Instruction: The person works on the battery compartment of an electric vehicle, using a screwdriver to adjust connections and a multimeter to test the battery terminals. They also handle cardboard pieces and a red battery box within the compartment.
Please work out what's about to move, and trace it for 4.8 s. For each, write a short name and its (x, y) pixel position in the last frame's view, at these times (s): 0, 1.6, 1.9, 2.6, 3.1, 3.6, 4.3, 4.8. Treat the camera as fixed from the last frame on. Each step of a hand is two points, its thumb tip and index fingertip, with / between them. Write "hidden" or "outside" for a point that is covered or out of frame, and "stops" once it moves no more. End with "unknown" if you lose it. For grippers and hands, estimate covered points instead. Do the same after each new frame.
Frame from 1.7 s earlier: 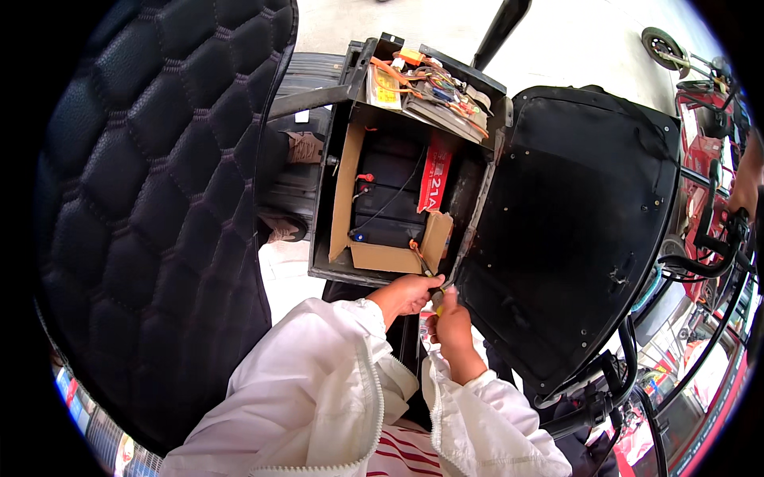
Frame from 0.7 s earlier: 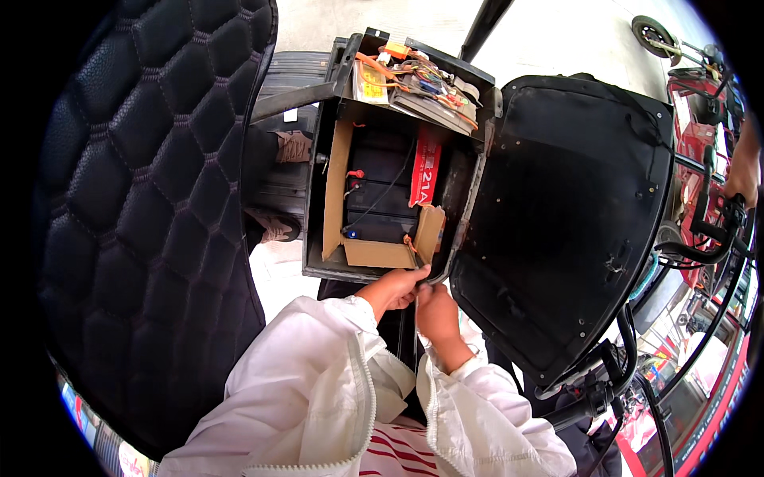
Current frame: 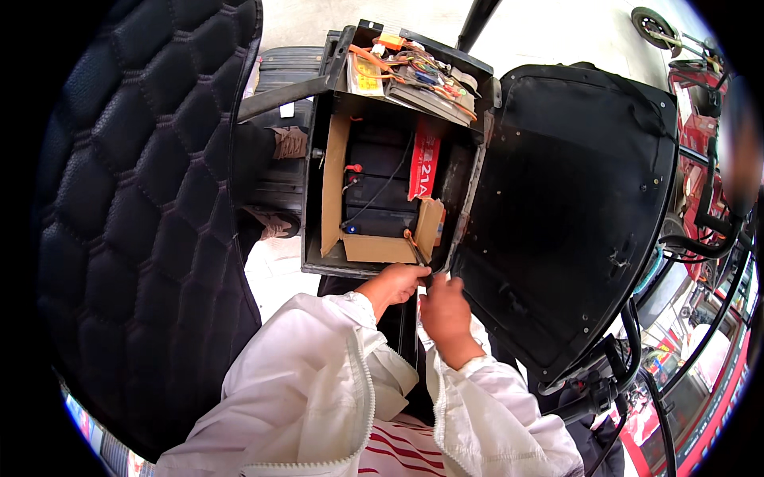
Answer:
left hand: (433, 265)/(426, 278) (435, 264)/(426, 276) (436, 261)/(426, 273) (428, 265)/(424, 276) (427, 260)/(427, 270) (429, 260)/(427, 271) (426, 263)/(422, 273) (406, 237)/(416, 266)
right hand: (426, 286)/(438, 286) (433, 277)/(430, 288) (435, 276)/(436, 283) (421, 280)/(430, 290) (422, 272)/(429, 270) (425, 272)/(427, 267) (421, 272)/(423, 268) (426, 283)/(429, 287)

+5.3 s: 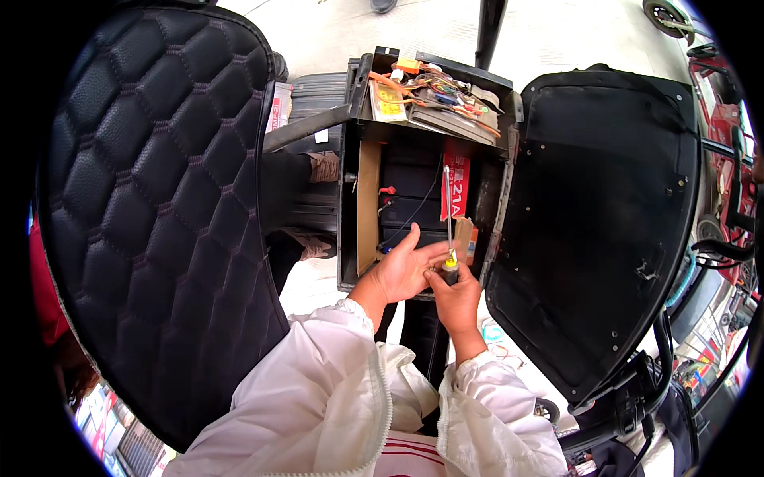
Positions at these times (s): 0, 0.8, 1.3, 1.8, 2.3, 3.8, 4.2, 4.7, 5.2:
yellow and black screwdriver: (451, 253) (447, 250) (425, 253) (417, 269) (414, 266) (418, 308) (421, 302) (409, 292) (409, 285)
black battery cable: (421, 203) (420, 224) (431, 233) (438, 236) (435, 234) (428, 232) (429, 231) (426, 213) (425, 213)
left hand: (413, 221)/(460, 246) (389, 256)/(385, 254) (393, 266)/(397, 262) (403, 274)/(405, 268) (401, 276)/(402, 268) (392, 264)/(392, 255) (392, 263)/(392, 255) (384, 260)/(386, 258) (387, 257)/(387, 254)
right hand: (430, 271)/(440, 267) (430, 270)/(431, 268) (410, 273)/(414, 272) (410, 279)/(416, 274) (409, 279)/(414, 272) (430, 337)/(430, 311) (441, 326)/(428, 313) (419, 325)/(425, 298) (416, 315)/(421, 288)

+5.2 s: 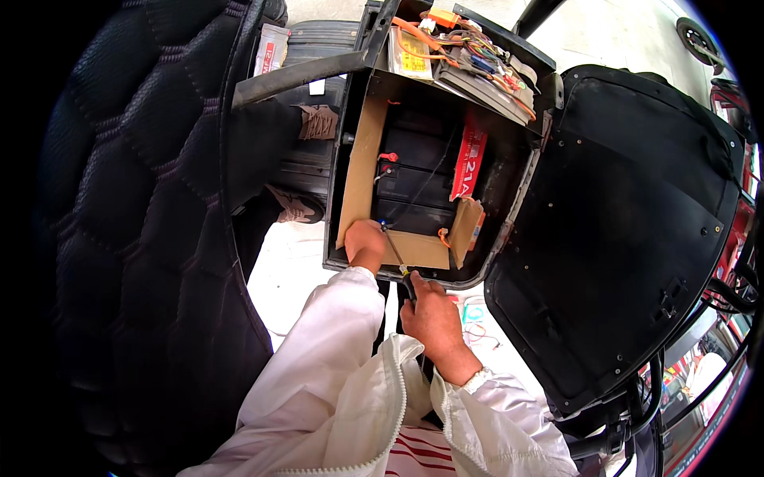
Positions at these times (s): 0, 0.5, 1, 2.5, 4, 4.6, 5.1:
yellow and black screwdriver: (403, 270) (403, 266) (399, 267) (385, 265) (388, 267) (382, 281) (384, 280)
left hand: (378, 230)/(378, 226) (378, 232)/(378, 227) (376, 228)/(378, 227) (370, 236)/(374, 237) (397, 257)/(396, 272) (389, 260)/(388, 274) (392, 261)/(385, 268)
right hand: (409, 304)/(417, 274) (409, 299)/(417, 272) (406, 301)/(413, 272) (384, 280)/(386, 278) (384, 287)/(390, 296) (379, 288)/(387, 297) (382, 280)/(381, 302)

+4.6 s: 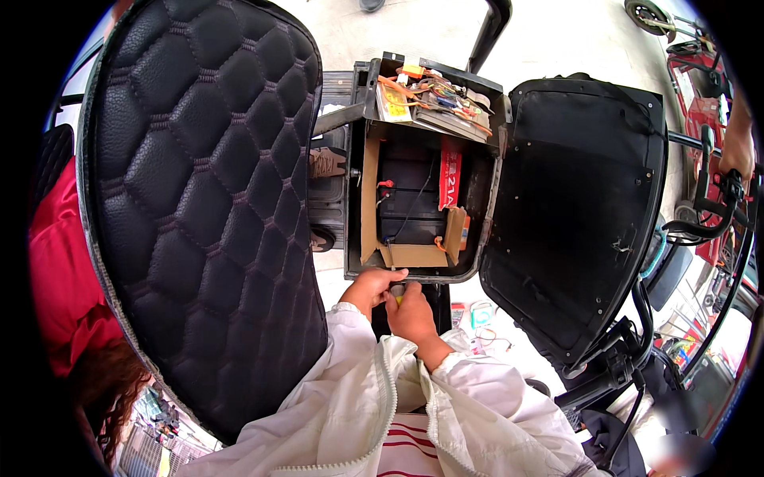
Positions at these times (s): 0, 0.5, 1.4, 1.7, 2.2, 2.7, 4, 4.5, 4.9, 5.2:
yellow and black screwdriver: (395, 284) (397, 281) (396, 282) (400, 282) (397, 279) (398, 274) (388, 253) (404, 263) (420, 273) (374, 432)
left hand: (398, 267)/(399, 279) (401, 266)/(396, 273) (404, 271)/(399, 275) (403, 263)/(402, 273) (408, 271)/(401, 279) (404, 265)/(396, 278) (394, 250)/(405, 260) (402, 257)/(407, 266) (398, 237)/(397, 246) outside/(328, 456)
right hand: (394, 287)/(401, 295) (395, 280)/(397, 300) (390, 287)/(399, 297) (396, 282)/(396, 296) (392, 288)/(403, 296) (390, 287)/(406, 288) (389, 265)/(390, 272) (400, 266)/(393, 277) (422, 284)/(415, 295) (386, 438)/(382, 426)

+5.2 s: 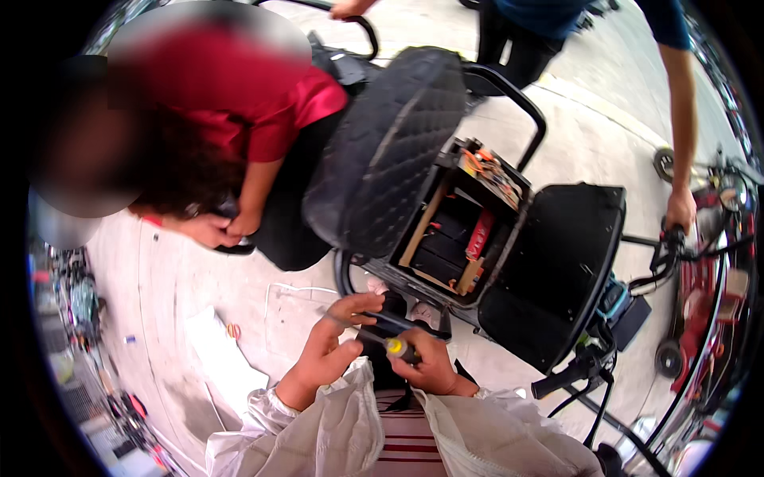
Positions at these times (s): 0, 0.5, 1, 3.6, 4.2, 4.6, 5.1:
yellow and black screwdriver: (389, 345) (269, 417) (161, 389) hidden (87, 391) (93, 398) (96, 407)
left hand: (368, 338)/(379, 301) (230, 422)/(252, 409) (146, 403)/(153, 385) unknown
right hand: (395, 355)/(400, 340) (297, 414)/(286, 404) (172, 383)/(167, 375) unknown

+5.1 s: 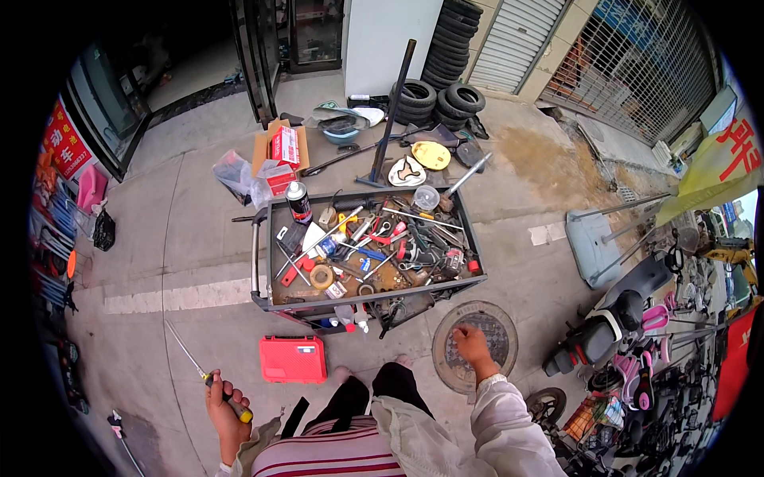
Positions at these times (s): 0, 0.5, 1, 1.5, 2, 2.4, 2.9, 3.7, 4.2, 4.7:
yellow and black screwdriver: (205, 377) (261, 402) (310, 442) outside outside (257, 423) (215, 461) hidden hidden hidden
left hand: (210, 378)/(213, 373) (264, 396)/(267, 399) (317, 426)/(320, 427) outside outside (257, 415)/(261, 415) (212, 443)/(230, 450) unknown
right hand: (450, 331)/(450, 329) (446, 224)/(445, 221) (376, 197)/(380, 195) (352, 190)/(356, 185) (462, 228)/(462, 224) (448, 236)/(454, 232) (257, 246)/(252, 240) unknown

